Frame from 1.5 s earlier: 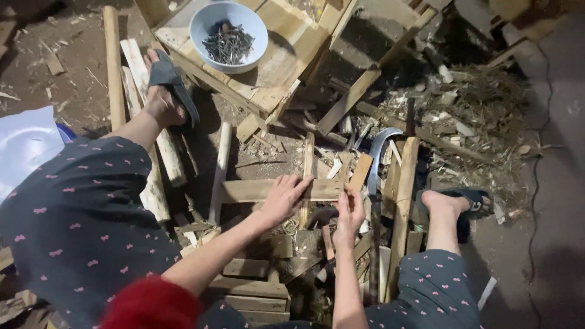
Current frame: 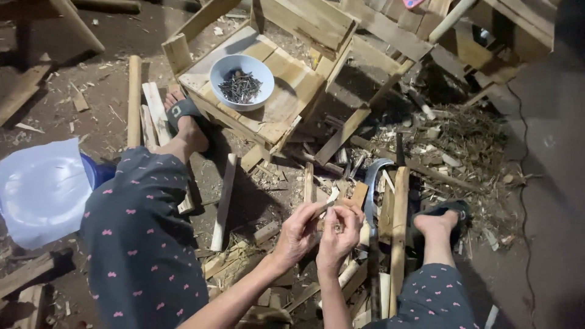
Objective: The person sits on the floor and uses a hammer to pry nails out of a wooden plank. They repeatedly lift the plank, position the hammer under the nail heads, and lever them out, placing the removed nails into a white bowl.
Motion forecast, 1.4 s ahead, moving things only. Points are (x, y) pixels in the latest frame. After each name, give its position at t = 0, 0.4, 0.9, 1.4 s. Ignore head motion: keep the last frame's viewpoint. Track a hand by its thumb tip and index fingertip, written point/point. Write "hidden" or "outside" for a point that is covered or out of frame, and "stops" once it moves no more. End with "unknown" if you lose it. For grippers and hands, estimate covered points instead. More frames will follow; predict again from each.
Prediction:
flat wooden plank: (314, 224) (308, 220) (292, 240) (287, 222)
left hand: (323, 227)/(327, 203) (314, 217)/(319, 197) (315, 211)/(319, 195) (305, 194)/(309, 176)
right hand: (329, 212)/(331, 211) (317, 208)/(322, 205) (455, 202)/(449, 200) (459, 202)/(454, 201)

